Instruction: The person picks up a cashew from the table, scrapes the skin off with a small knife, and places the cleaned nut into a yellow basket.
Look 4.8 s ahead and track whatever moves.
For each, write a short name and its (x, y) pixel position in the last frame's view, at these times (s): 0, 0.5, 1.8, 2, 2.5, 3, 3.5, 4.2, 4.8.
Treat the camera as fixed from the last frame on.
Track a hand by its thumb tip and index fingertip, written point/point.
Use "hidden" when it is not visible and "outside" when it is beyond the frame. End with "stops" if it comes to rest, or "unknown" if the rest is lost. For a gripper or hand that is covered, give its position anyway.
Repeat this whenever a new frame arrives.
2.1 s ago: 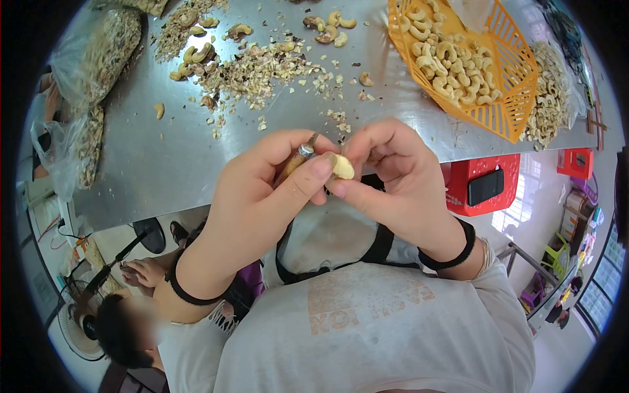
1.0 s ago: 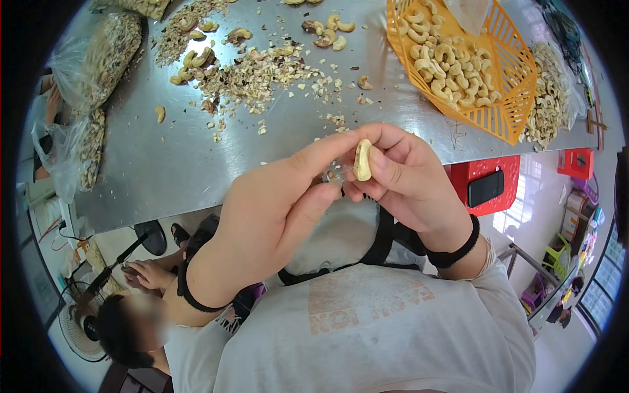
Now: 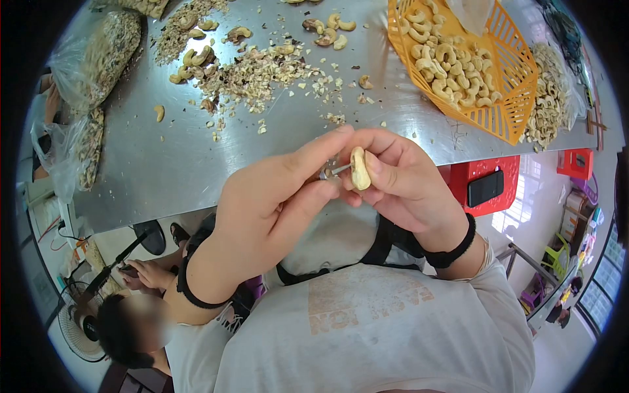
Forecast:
small knife with wooden handle: (328, 173) (346, 186) (331, 168) (322, 165) (299, 158) (261, 148) (231, 113) (203, 81) (306, 167)
pale cashew nut: (360, 168) (362, 180) (353, 161) (353, 169) (345, 174) (409, 120) hidden hidden hidden
cashew nut with skin patches: (202, 56) (202, 56) (202, 56) (202, 56) (202, 56) (202, 56) hidden hidden (331, 156)
left hand: (322, 182)/(338, 133) (325, 192)/(356, 151) (324, 176)/(342, 131) (323, 179)/(342, 131) (325, 172)/(324, 158) (289, 147)/(304, 137) (183, 54)/(177, 48) (224, 90)/(220, 89) (317, 180)/(313, 145)
right hand: (373, 154)/(344, 151) (372, 159)/(351, 147) (367, 155)/(352, 139) (364, 167)/(353, 145) (347, 187)/(350, 157) (406, 137)/(424, 108) (500, 106)/(510, 85) (367, 157)/(371, 134) (350, 148)/(335, 142)

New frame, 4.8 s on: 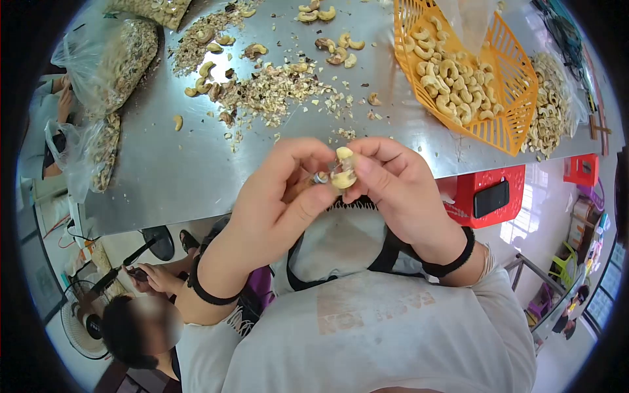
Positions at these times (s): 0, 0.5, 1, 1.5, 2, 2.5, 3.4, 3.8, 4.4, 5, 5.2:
small knife with wooden handle: (320, 178) (331, 188) (335, 194) (331, 182) (328, 171) (335, 180) (331, 174) (330, 171) (341, 173) stops
cashew nut with skin patches: (344, 169) (354, 181) (356, 186) (356, 179) (355, 174) (357, 160) (351, 166) (356, 157) stops
left hand: (330, 189)/(327, 158) (325, 199)/(339, 148) (332, 206)/(350, 152) (327, 190)/(343, 159) (323, 189)/(329, 146) (333, 193)/(339, 141) (327, 183)/(339, 145) (330, 184)/(341, 135) (323, 171)/(339, 142) (330, 180)/(343, 143) (326, 171)/(341, 139)
right hand: (359, 162)/(346, 156) (368, 165)/(337, 154) (356, 212)/(346, 161) (341, 207)/(350, 155) (351, 201)/(351, 156) (368, 167)/(345, 139) (368, 174)/(337, 144) (384, 151)/(335, 140) (385, 146)/(327, 142) (384, 143)/(333, 142) (380, 144)/(336, 140)

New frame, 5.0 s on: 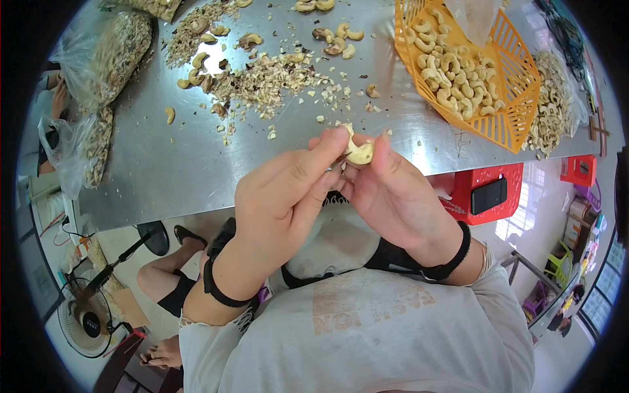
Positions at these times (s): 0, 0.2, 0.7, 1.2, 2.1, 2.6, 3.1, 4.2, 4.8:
cashew nut with skin patches: (357, 149) (354, 149) (357, 150) (357, 156) (355, 159) (348, 162) (348, 154) (354, 164) (356, 167)
left hand: (327, 174)/(340, 136) (322, 165)/(339, 131) (325, 174)/(341, 136) (331, 173)/(346, 132) (324, 176)/(341, 132) (313, 167)/(330, 132) (322, 175)/(337, 132) (327, 183)/(340, 133) (325, 171)/(346, 135)
right hand: (385, 136)/(330, 134) (380, 137)/(333, 132) (385, 136)/(332, 136) (386, 143)/(334, 140) (385, 157)/(337, 146) (370, 156)/(332, 148) (369, 151)/(337, 155) (380, 158)/(343, 150) (375, 158)/(340, 140)

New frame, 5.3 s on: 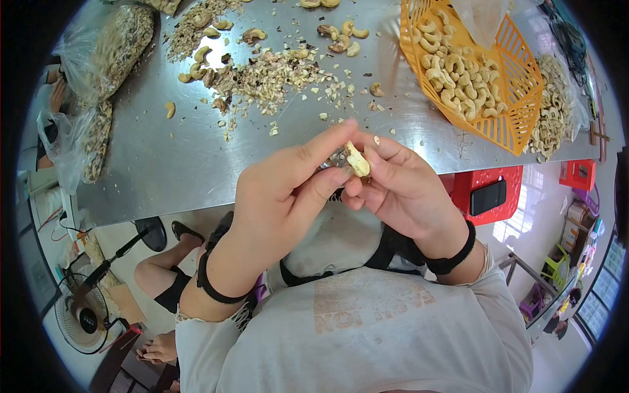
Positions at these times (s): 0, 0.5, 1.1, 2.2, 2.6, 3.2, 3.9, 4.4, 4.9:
cashew nut with skin patches: (357, 160) (360, 157) (367, 164) (362, 172) (362, 166) (361, 164) (359, 165) (347, 166) (351, 189)
left hand: (339, 175)/(348, 125) (336, 181)/(346, 120) (340, 179)/(366, 136) (331, 175)/(359, 138) (334, 181)/(354, 131) (333, 179)/(352, 128) (313, 181)/(346, 138) (312, 183)/(336, 141) (324, 210)/(339, 163)
right hand: (380, 148)/(340, 133) (375, 150)/(333, 140) (382, 156)/(338, 138) (375, 170)/(342, 152) (380, 170)/(348, 144) (369, 172)/(345, 141) (363, 166)/(341, 136) (358, 156)/(328, 139) (363, 184)/(339, 164)

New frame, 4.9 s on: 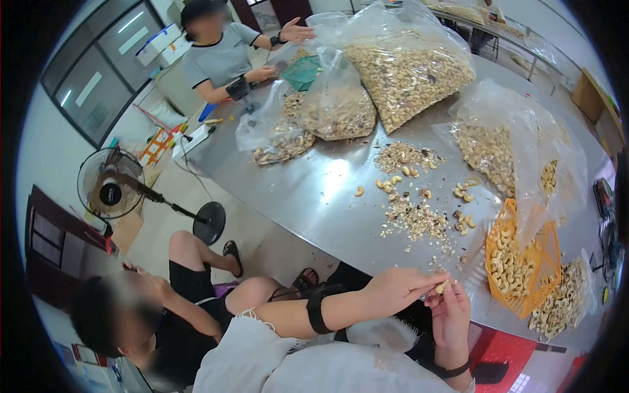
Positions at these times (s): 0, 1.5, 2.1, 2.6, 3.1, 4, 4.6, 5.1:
cashew nut with skin patches: (441, 287) (408, 302) (409, 307) (416, 302) (428, 285) (424, 274) (427, 272) (467, 254)
left hand: (427, 289)/(446, 272) (395, 307)/(411, 295) (396, 310)/(415, 296) (408, 304)/(426, 289) (418, 286)/(434, 271) (416, 274)/(431, 258) (416, 272)/(432, 257) (408, 208)/(421, 194)
right hand: (449, 285)/(442, 275) (416, 298)/(411, 289) (420, 302)/(414, 295) (426, 299)/(420, 293) (434, 284)/(428, 276) (431, 271)/(425, 263) (432, 271)/(427, 263) (473, 256)/(464, 247)

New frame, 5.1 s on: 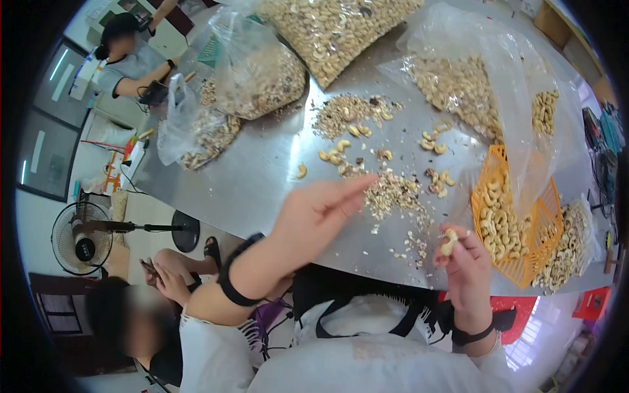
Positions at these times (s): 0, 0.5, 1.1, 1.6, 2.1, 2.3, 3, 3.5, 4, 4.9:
small knife with wooden handle: hidden hidden hidden (389, 152) (389, 164) (390, 165) (401, 166) (412, 168) (429, 177) (431, 182)
cashew nut with skin patches: (448, 242) (495, 188) (412, 159) (409, 167) (405, 176) (407, 174) (419, 169) (428, 174) (443, 178) (446, 178)
left hand: (354, 201)/(370, 178) (357, 129)/(372, 109) (379, 138)/(391, 126) (392, 157)/(401, 148) (386, 173)/(395, 161) (385, 174)/(392, 162) (390, 163)/(405, 140) (408, 171)/(427, 142) (426, 189)/(442, 158) (423, 193)/(444, 159)
right hand: (457, 246)/(444, 229) (511, 193)/(485, 166) (423, 157)/(401, 150) (420, 164)/(401, 159) (413, 171)/(397, 166) (416, 172)/(401, 164) (423, 172)/(414, 155) (437, 180)/(426, 158) (452, 181)/(441, 159) (449, 187)/(445, 164)

